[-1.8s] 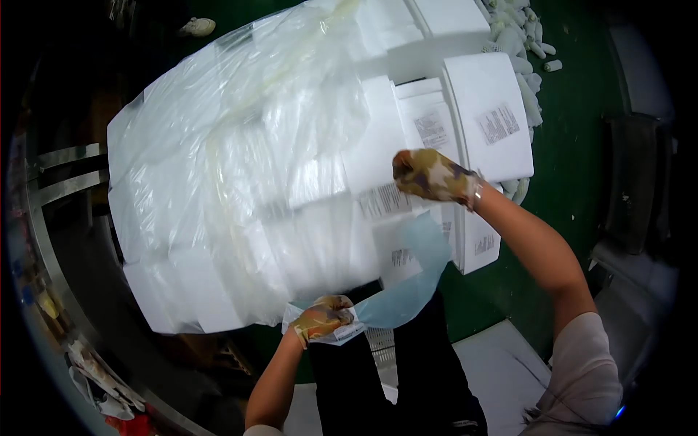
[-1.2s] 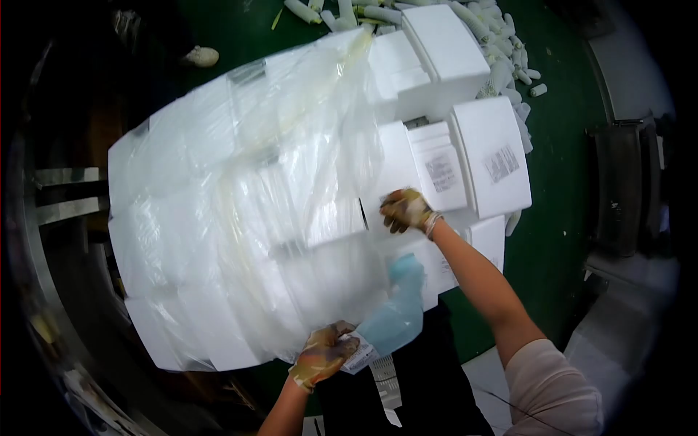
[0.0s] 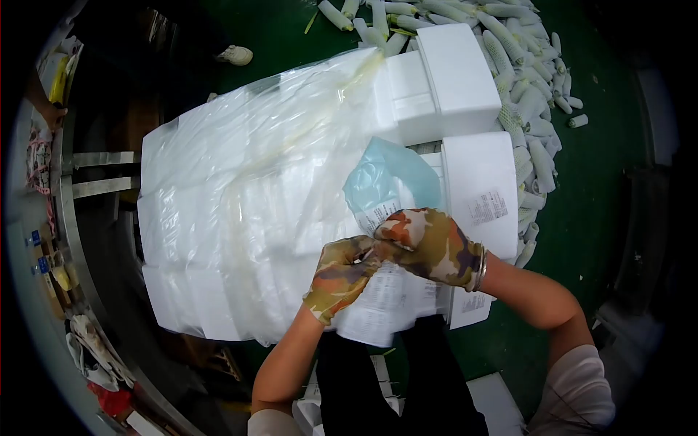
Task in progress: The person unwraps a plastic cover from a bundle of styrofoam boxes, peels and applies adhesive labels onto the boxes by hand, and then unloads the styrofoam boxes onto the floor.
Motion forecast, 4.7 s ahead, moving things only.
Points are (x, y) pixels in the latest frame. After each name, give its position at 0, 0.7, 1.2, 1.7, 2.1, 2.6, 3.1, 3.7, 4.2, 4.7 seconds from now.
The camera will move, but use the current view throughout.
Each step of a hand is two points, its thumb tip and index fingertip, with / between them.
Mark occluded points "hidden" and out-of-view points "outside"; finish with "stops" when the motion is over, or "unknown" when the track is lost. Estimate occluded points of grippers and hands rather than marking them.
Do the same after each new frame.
label strip with blue backing: (384, 218) (315, 240) (315, 248) (334, 248) (313, 296) (332, 335) (314, 324) (280, 312) (323, 264) (346, 194)
clear plastic cover: (256, 196) (256, 196) (256, 196) (256, 196) (256, 196) (256, 196) (256, 196) (256, 196) (256, 196) (248, 172)
printed white label: (382, 216) (490, 21) (459, 65) (460, 72) stops
printed white label: hidden hidden hidden hidden hidden hidden hidden (281, 353) (389, 291) (453, 156)
left hand: (377, 263)/(379, 252) (297, 279)/(298, 276) (296, 288)/(293, 288) (314, 274)/(310, 269) (301, 300)/(305, 290) (298, 349)/(302, 336) (299, 357)/(297, 354) (275, 356)/(274, 347) (321, 234)/(323, 233) (302, 145)/(297, 145)
right hand: (383, 249)/(389, 237) (492, 42)/(495, 44) (444, 55)/(442, 54) (421, 130)/(418, 119) (313, 285)/(304, 245) (406, 280)/(418, 240) (369, 331)/(382, 317) (308, 361)/(296, 337) (439, 301)/(434, 287) (474, 150)/(475, 144)

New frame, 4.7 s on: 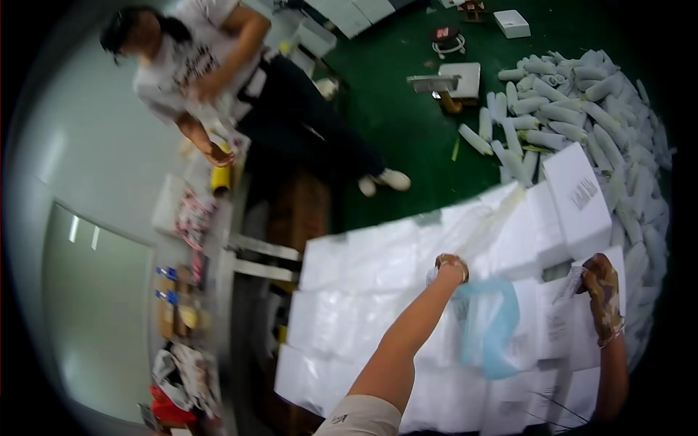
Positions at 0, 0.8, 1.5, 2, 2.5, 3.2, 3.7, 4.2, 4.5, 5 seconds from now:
label strip with blue backing: (491, 316) (416, 282) (482, 299) (480, 303) (474, 313) (498, 300) (481, 320) (446, 333) (441, 341) (434, 350)
clear plastic cover: (404, 289) (407, 302) (402, 300) (398, 296) (401, 304) stops
printed white label: (571, 283) (508, 237) (518, 251) (503, 240) stops
printed white label: hidden hidden hidden hidden hidden (474, 325) (474, 336) (532, 173) (533, 204) (533, 201)
left hand: (459, 274)/(454, 273) (394, 249)/(385, 252) (459, 278)/(456, 267) (456, 289)/(449, 274) (463, 288)/(457, 288) (475, 331)/(475, 325) (471, 337)/(473, 332) (414, 360)/(417, 357) (408, 384)/(410, 381) (407, 390)/(408, 387)
right hand: (587, 273)/(589, 267) (514, 233)/(521, 222) (521, 245)/(526, 238) (525, 223)/(531, 211) (488, 280)/(480, 275) (483, 319)/(487, 310) (484, 326)/(484, 318) (529, 184)/(528, 177) (550, 213)/(544, 206) (529, 197)/(524, 193)

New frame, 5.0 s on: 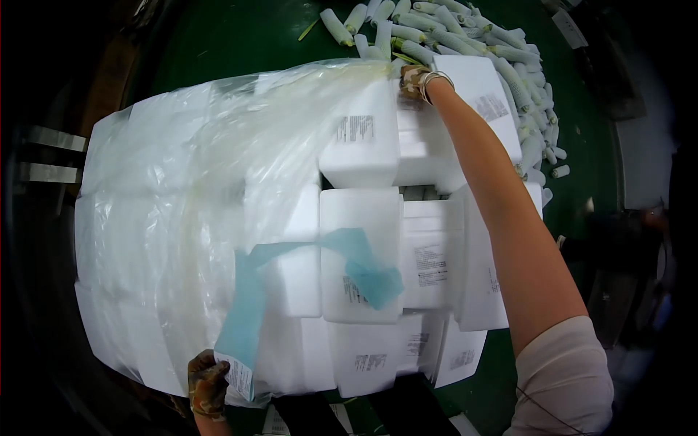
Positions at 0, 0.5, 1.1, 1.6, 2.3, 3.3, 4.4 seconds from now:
label strip with blue backing: (246, 294) (216, 338) (336, 360) (365, 335) (428, 396) hidden (328, 412)
double stack of styrofoam boxes: (425, 283) (425, 283) (425, 283) (410, 288) (429, 298) (556, 36) outside
stack of styrofoam boxes: (414, 125) (414, 125) (414, 125) (414, 125) (414, 125) (414, 125) (444, 119)
printed white label: (409, 100) (423, 101) stops
left hand: (224, 363)/(224, 357) (149, 408)/(155, 395) (404, 349)/(400, 316) (403, 296)/(414, 273) (466, 355)/(466, 340) unknown
right hand: (408, 92)/(399, 85) (448, 202)/(437, 192) (454, 385)/(450, 385) (412, 365)/(402, 360) (399, 411)/(404, 395) (616, 165)/(614, 154) (456, 137)/(452, 128)

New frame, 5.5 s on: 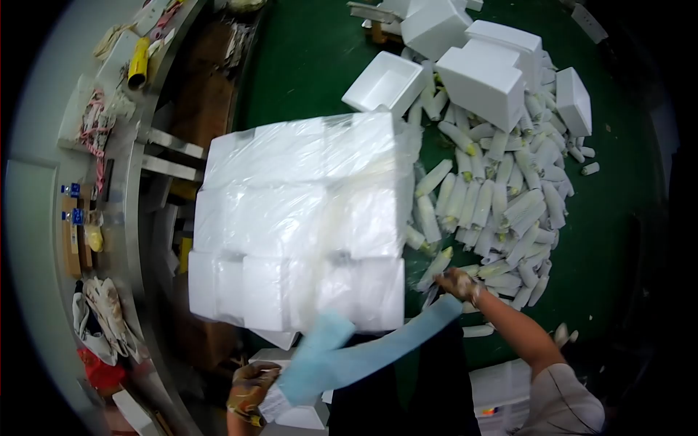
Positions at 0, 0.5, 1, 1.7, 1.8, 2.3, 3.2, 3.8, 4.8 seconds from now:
label strip with blue backing: (333, 360) (256, 356) (270, 373) (279, 293) (274, 292) (249, 326) (224, 285) (229, 282) (252, 299)
clear plastic cover: (311, 218) (294, 230) (305, 218) (290, 213) (287, 211) (287, 210) (284, 215) (277, 219) (278, 221)
stack of styrofoam boxes: (360, 292) (360, 292) (360, 292) (360, 292) (360, 292) (360, 292) (360, 292) (360, 292) (357, 314)
left hand: (277, 372)/(280, 370) (188, 373)/(186, 373) (240, 382)/(241, 377) (310, 274)/(302, 270) (301, 269)/(295, 269) (259, 303)/(263, 306) (221, 239)/(222, 246) (235, 235)/(232, 242) (255, 249)/(251, 254)
right hand: (434, 283)/(442, 274) (342, 213)/(358, 215) (268, 276)/(272, 271) (372, 204)/(358, 178) (361, 178)/(348, 156) (349, 252)/(353, 245) (362, 223)/(363, 213) (259, 339)/(263, 336) (369, 321)/(372, 317)

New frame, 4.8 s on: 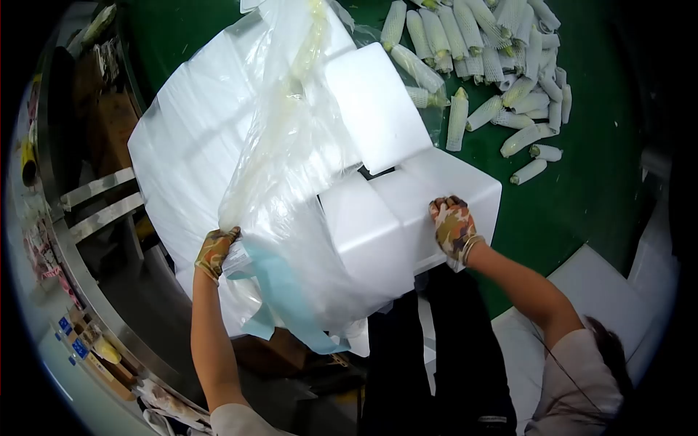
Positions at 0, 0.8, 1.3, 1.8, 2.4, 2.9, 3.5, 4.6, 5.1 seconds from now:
label strip with blue backing: (278, 289) (265, 275) (253, 278) (198, 234) (436, 366) (584, 331) (540, 290) (388, 248) (424, 257)
clear plastic cover: (251, 174) (261, 167) (256, 172) (237, 160) (236, 167) stops
stack of styrofoam boxes: (354, 114) (399, 94) (405, 86) stops
stack of styrofoam boxes: (414, 218) (401, 196) stops
printed white label: hidden hidden hidden hidden hidden (556, 342) (518, 341) (438, 84) (476, 92)
left hand: (237, 224)/(239, 235) (200, 210)/(208, 211) (188, 217)/(196, 217) (109, 230)/(119, 226) (451, 270)/(452, 293) (562, 355)/(554, 340) (536, 326)/(534, 319) (306, 303)/(305, 295) (368, 302)/(365, 292)
right hand: (439, 217)/(438, 211) (440, 126)/(441, 109) (387, 70)/(401, 45) (394, 94)/(394, 63) (494, 362)/(475, 251) (598, 321)/(600, 300) (548, 323)/(541, 316) (444, 82)/(445, 78) (458, 76)/(480, 63)

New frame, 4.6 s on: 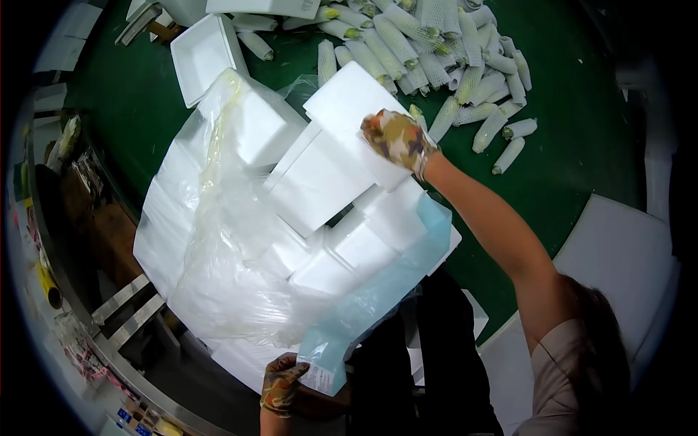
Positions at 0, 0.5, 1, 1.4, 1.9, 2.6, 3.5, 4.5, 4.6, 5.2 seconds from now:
label strip with blue backing: (365, 305) (388, 315) (498, 341) (493, 350) (480, 354) (435, 356) (383, 366) (397, 330) (408, 331) (411, 359)
printed white label: (371, 133) (409, 127) (393, 113) stops
printed white label: hidden hidden (495, 347) (494, 359) (481, 364) (503, 320) (422, 242) stops
left hand: (307, 366)/(305, 360) (345, 362)/(342, 354) (465, 364)/(460, 353) (488, 363)/(484, 354) (485, 356)/(482, 346) (417, 361)/(416, 356) (370, 363)/(367, 358) (382, 329)/(381, 325) (394, 331)/(392, 327) (405, 355)/(399, 339)
right hand: (369, 137)/(371, 130) (377, 130)/(398, 100) (515, 322)/(514, 308) (520, 333)/(525, 316) (502, 341)/(496, 330) (507, 304)/(501, 297) (417, 245)/(422, 249) (415, 291)/(416, 277) (420, 310)/(418, 289) (412, 348)/(415, 333)

